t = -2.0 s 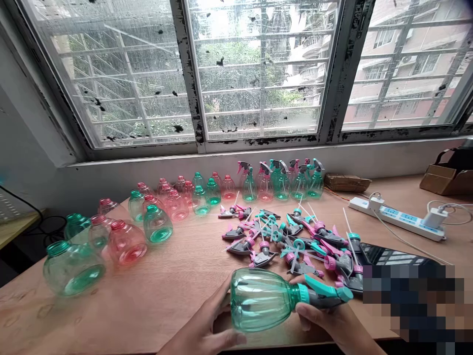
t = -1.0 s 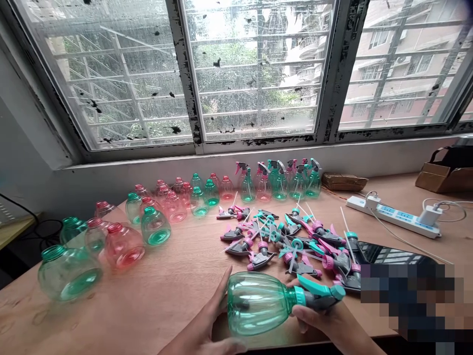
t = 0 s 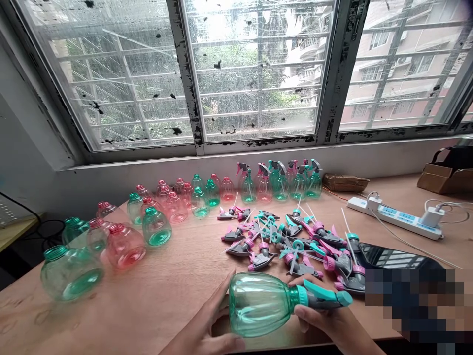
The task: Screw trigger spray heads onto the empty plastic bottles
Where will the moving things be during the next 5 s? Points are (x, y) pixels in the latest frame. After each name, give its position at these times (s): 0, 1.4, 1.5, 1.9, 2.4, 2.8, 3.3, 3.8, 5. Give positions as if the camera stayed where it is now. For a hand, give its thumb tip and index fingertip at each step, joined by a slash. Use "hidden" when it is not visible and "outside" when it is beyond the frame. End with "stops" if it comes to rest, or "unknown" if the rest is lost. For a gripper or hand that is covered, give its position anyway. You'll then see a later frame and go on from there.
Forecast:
left hand: (242, 343)/(238, 272) (239, 337)/(235, 272) (240, 336)/(237, 272) (236, 322)/(240, 268) (241, 341)/(228, 267) (240, 340)/(231, 270) (241, 345)/(233, 271) (241, 348)/(236, 274) (241, 340)/(233, 270)
right hand: (294, 306)/(291, 291) (297, 308)/(292, 296) (297, 307)/(292, 293) (294, 310)/(291, 293) (292, 311)/(290, 298) (297, 307)/(292, 296) (299, 311)/(296, 310) (299, 314)/(295, 306) (298, 316)/(295, 303)

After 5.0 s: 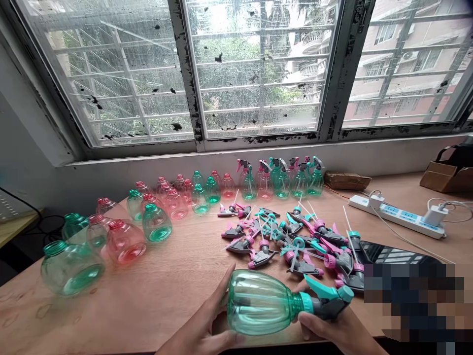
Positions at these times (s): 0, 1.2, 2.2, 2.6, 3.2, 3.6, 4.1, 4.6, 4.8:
left hand: (241, 337)/(233, 267) (241, 328)/(232, 266) (240, 345)/(235, 269) (238, 349)/(232, 268) (240, 346)/(235, 269) (242, 337)/(230, 266) (243, 339)/(230, 265) (242, 332)/(230, 265) (240, 337)/(232, 266)

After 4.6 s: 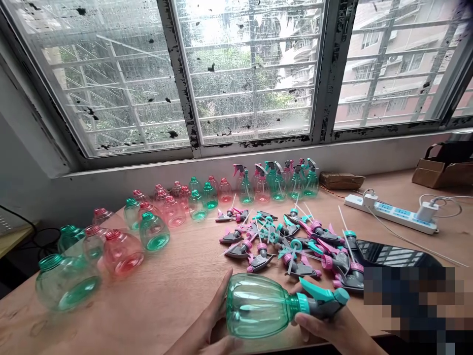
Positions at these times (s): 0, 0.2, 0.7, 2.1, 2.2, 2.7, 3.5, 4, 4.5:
left hand: (241, 338)/(228, 271) (239, 344)/(230, 272) (241, 343)/(228, 270) (241, 354)/(235, 277) (241, 350)/(231, 273) stops
right hand: (294, 316)/(294, 300) (293, 317)/(293, 301) (293, 318)/(295, 302) (294, 317)/(292, 299) (294, 318)/(293, 301) (296, 316)/(291, 298) (297, 311)/(291, 297) (296, 313)/(297, 313) (295, 310)/(298, 311)

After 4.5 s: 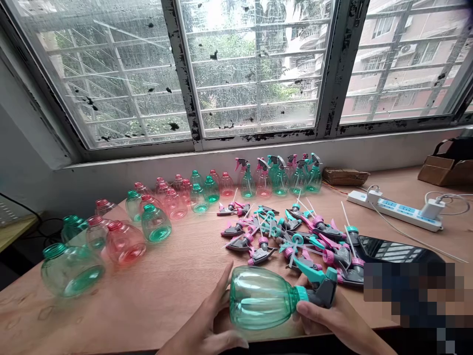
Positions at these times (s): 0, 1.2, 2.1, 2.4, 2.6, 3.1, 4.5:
green translucent plastic bottle: (261, 298) (257, 301) (259, 300) (268, 260) (254, 190) (250, 196) (241, 196)
teal and gray trigger spray head: (319, 290) (319, 304) (314, 286) (341, 272) (278, 176) (252, 178) (244, 174)
left hand: (242, 336)/(230, 264) (240, 332)/(234, 271) (244, 329)/(238, 274) (254, 347)/(235, 265) (249, 336)/(243, 272) (248, 341)/(255, 291) (140, 225)/(130, 208)
right hand: (295, 302)/(298, 303) (292, 316)/(289, 296) (297, 294)/(293, 303) (308, 273)/(305, 256) (272, 186)/(281, 190) (255, 185)/(255, 182) (238, 211)/(235, 207)

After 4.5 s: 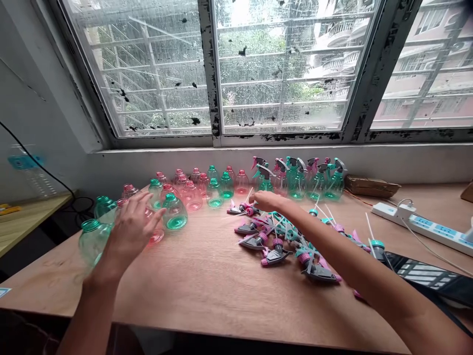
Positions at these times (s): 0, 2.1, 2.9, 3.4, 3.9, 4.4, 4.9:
pink translucent plastic bottle: (148, 229) (242, 277) (265, 294) (271, 292) stops
pink and gray trigger spray head: hidden (385, 305) (322, 305) (328, 305) (327, 305) (328, 306) (329, 309)
left hand: (165, 210)/(157, 193) (238, 300)/(234, 251) (246, 299)/(246, 258) (251, 329)/(247, 258) (251, 331)/(248, 259) (251, 330)/(247, 261) (253, 332)/(244, 260)
right hand: (253, 208)/(250, 204) (366, 295)/(358, 279) (303, 299)/(301, 285) (307, 301)/(306, 290) (308, 301)/(306, 292) (309, 303)/(305, 291) (309, 308)/(306, 294)

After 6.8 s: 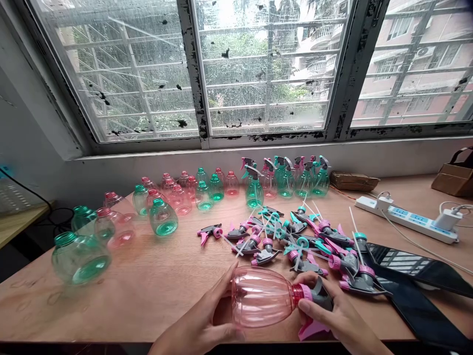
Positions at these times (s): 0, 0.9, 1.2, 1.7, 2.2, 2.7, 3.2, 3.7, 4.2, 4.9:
left hand: (238, 333)/(234, 266) (238, 336)/(233, 263) (237, 333)/(236, 263) (240, 334)/(236, 264) (242, 337)/(231, 259) (239, 325)/(232, 259) (239, 322)/(233, 261) (240, 326)/(233, 260) (239, 329)/(234, 263) (241, 326)/(232, 259)

